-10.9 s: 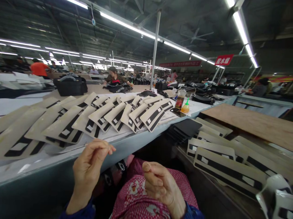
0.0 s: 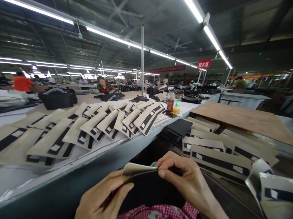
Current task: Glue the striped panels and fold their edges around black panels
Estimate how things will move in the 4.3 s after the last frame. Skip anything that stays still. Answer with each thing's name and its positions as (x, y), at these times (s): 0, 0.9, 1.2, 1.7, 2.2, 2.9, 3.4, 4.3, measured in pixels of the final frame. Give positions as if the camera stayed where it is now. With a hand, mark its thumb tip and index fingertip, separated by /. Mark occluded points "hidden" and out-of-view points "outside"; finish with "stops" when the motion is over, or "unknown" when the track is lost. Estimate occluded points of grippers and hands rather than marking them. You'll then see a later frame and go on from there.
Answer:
beige panel with black stripes: (138, 168) (140, 162) (140, 164) (140, 164) (140, 163) (143, 163) (143, 162) (151, 159)
black panel: (153, 190) (143, 189) (143, 192) (142, 194) (143, 191) (146, 186) (146, 185) (145, 178)
right hand: (157, 168)/(160, 177) (160, 171)/(162, 182) (159, 172)/(160, 183) (159, 174)/(160, 185) (160, 172)/(161, 183) (161, 165)/(163, 175) (158, 161)/(160, 172) (152, 168)/(145, 166)

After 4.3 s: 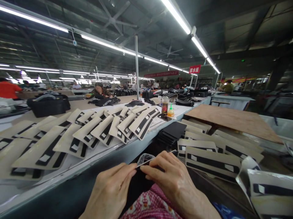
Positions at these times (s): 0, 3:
beige panel with black stripes: (145, 163) (141, 176)
black panel: (139, 182) (148, 196)
left hand: (134, 167)/(140, 166) (116, 192)/(127, 183)
right hand: (145, 171)/(139, 170) (159, 166)/(162, 173)

